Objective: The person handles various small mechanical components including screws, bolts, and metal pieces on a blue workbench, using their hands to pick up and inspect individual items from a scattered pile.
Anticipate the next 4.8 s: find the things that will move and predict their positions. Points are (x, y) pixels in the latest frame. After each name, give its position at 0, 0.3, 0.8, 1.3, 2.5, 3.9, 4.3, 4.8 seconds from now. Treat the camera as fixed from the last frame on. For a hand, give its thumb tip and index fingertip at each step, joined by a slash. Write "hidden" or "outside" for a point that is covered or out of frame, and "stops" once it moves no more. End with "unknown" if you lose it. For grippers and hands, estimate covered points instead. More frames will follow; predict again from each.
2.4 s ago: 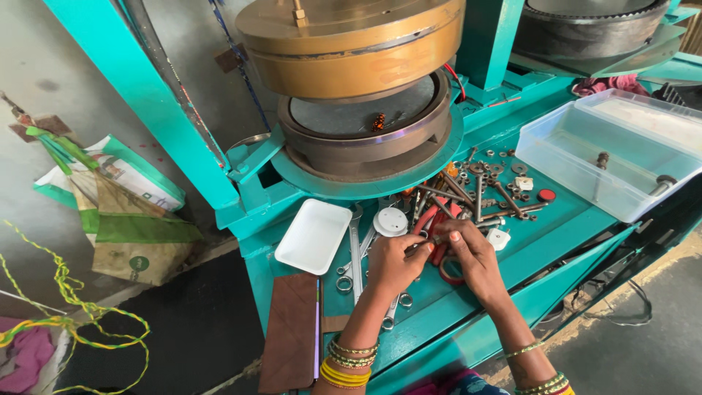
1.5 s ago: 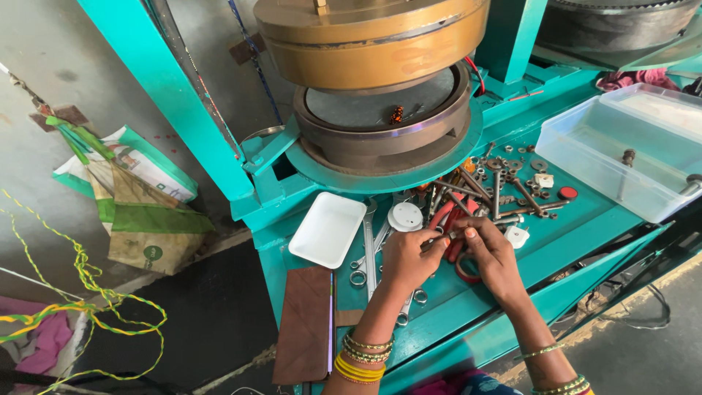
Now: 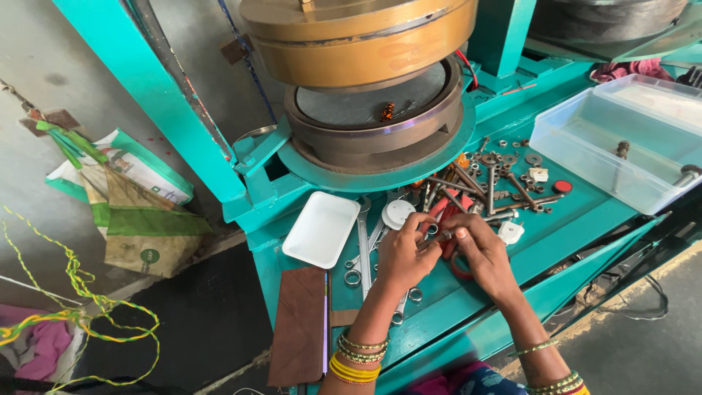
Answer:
long metal bolt: (439, 237) (439, 236) (441, 239) (442, 240) (440, 240) (434, 223) (432, 227) (428, 232)
left hand: (433, 243)/(431, 222) (433, 242)/(431, 222) (437, 243)/(434, 222) (437, 244)/(435, 223) (428, 221)/(429, 215) (412, 212)/(418, 219) (406, 211)/(410, 235) (406, 209)/(408, 233)
right hand: (462, 229)/(451, 226) (461, 229)/(451, 225) (461, 230)/(453, 226) (460, 230)/(448, 229) (462, 229)/(448, 228) (455, 234)/(459, 217) (457, 230)/(453, 234) (440, 248)/(449, 230)

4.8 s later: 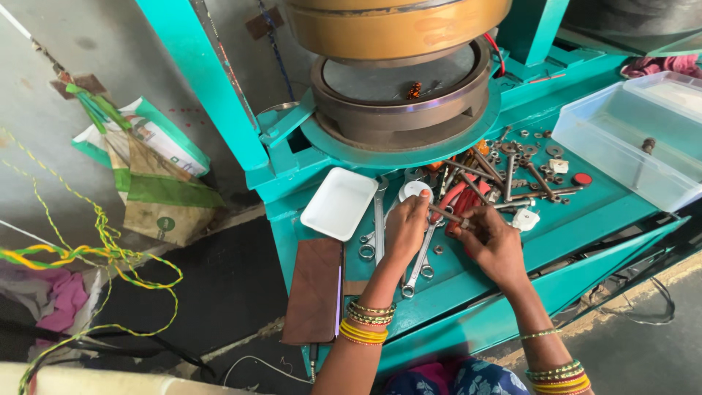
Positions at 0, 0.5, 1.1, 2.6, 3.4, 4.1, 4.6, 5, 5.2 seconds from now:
right hand: (458, 232)/(468, 214) (454, 233)/(468, 214) (458, 230)/(467, 216) (454, 232)/(469, 217) (454, 231)/(468, 217) (456, 229)/(462, 220) (465, 218)/(462, 226) (473, 212)/(460, 225) (468, 216)/(457, 221)

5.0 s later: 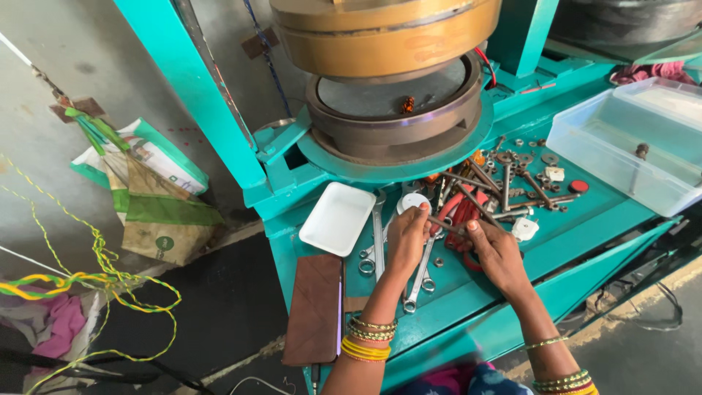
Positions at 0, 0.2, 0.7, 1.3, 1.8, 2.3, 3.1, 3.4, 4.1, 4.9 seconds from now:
right hand: (471, 221)/(459, 234) (465, 225)/(455, 230) (459, 242)/(459, 223) (457, 252)/(457, 225) (461, 250)/(465, 227) (461, 246)/(469, 227) (468, 236)/(468, 227) (475, 223)/(464, 235) (469, 237)/(468, 226) (468, 238)/(466, 223)

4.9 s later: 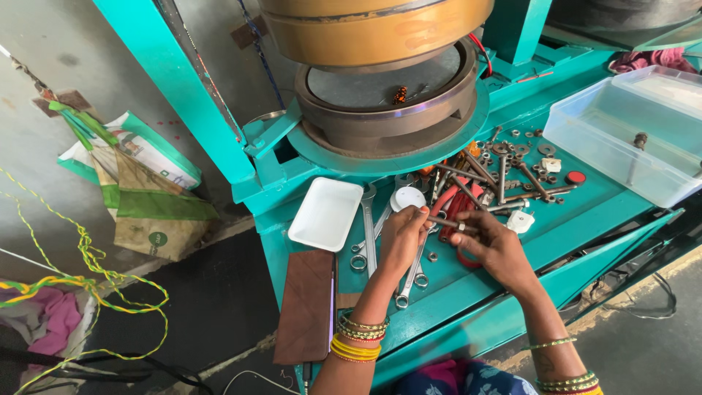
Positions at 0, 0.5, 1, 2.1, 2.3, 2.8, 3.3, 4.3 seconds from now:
left hand: (425, 208)/(428, 227) (425, 205)/(426, 228) (426, 208)/(428, 228) (421, 216)/(423, 197) (418, 219)/(424, 199) (419, 218)/(425, 202) (423, 220)/(431, 209) (424, 219)/(429, 209)

